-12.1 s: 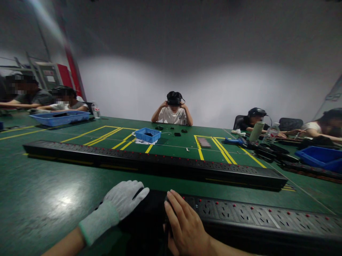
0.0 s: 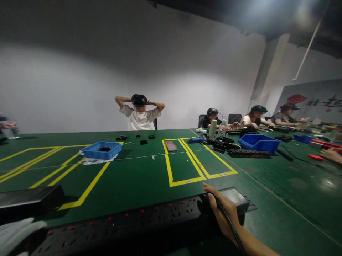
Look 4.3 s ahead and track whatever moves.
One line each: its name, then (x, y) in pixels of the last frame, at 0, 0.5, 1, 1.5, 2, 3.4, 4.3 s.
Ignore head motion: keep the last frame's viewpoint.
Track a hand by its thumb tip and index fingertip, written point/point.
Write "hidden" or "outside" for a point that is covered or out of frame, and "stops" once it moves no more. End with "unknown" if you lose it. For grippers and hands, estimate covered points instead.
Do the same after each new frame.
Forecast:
long black power strip: (128, 229) (76, 249) (81, 241) (77, 248) (71, 250) (96, 238) (79, 244)
right hand: (210, 193)/(204, 188) (215, 199)/(207, 192) (214, 199)/(207, 189) (211, 200)/(207, 189) (210, 201)/(210, 191) stops

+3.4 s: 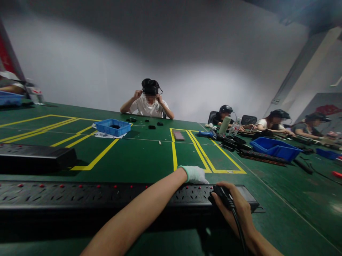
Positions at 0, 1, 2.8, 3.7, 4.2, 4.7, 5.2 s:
long black power strip: (102, 201) (86, 203) stops

